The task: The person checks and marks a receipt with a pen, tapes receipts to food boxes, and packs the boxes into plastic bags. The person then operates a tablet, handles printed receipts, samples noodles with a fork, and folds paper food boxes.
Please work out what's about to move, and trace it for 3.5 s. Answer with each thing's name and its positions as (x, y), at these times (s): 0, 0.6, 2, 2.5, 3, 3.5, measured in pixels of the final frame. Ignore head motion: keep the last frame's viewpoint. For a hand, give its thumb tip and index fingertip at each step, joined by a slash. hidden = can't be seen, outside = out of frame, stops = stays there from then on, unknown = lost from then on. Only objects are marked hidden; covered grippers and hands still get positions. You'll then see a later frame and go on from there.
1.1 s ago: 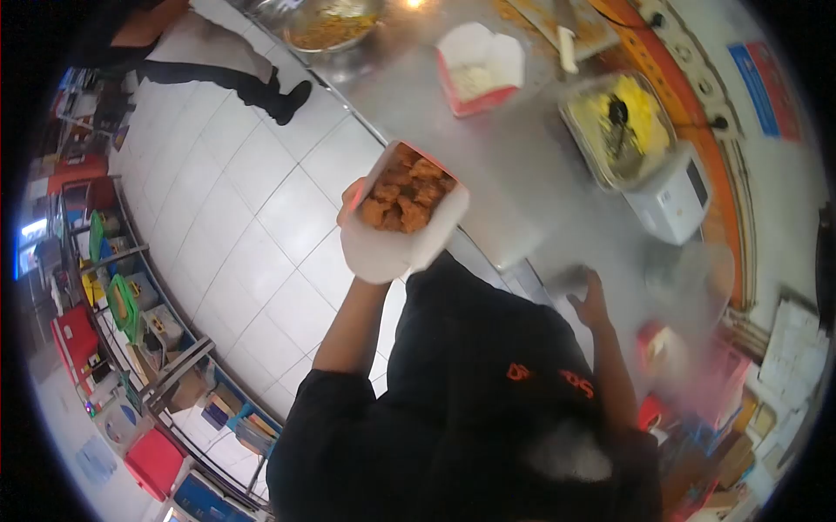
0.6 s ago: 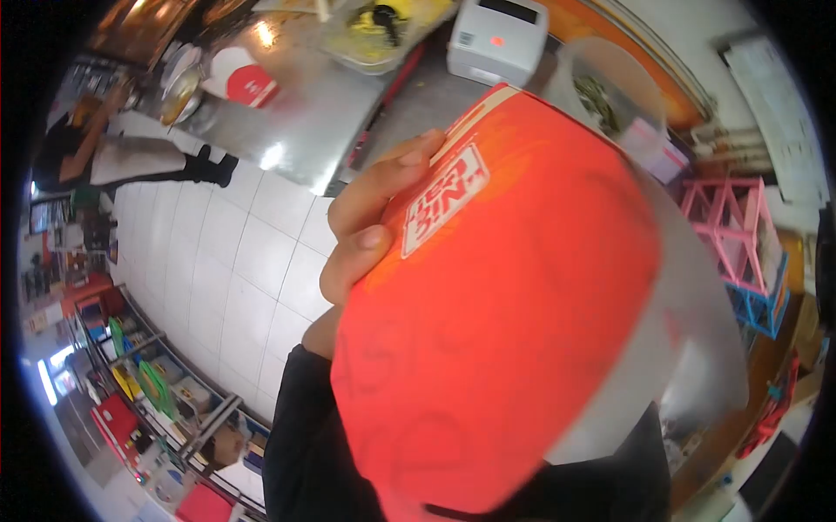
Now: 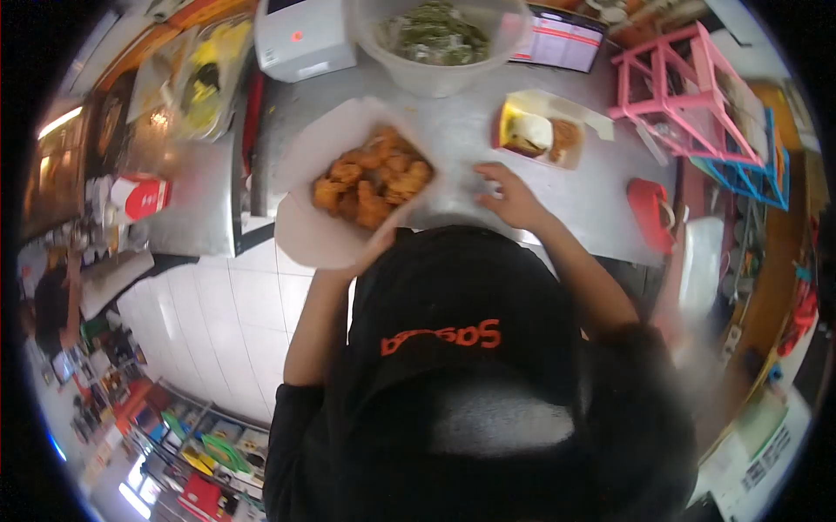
red paper box of fried chicken: (359, 183) (431, 178) (441, 182) (458, 187) (470, 191) (472, 189)
left hand: (383, 222)/(378, 199) (417, 219)/(386, 157) (449, 212)/(411, 183) (455, 200)/(428, 149) (468, 203)/(463, 160) (463, 201)/(466, 157)
right hand: (481, 198)/(478, 169) (479, 198)/(473, 145) (487, 190)/(489, 159) (468, 207)/(467, 175) (492, 192)/(485, 168) (469, 187)/(476, 178)

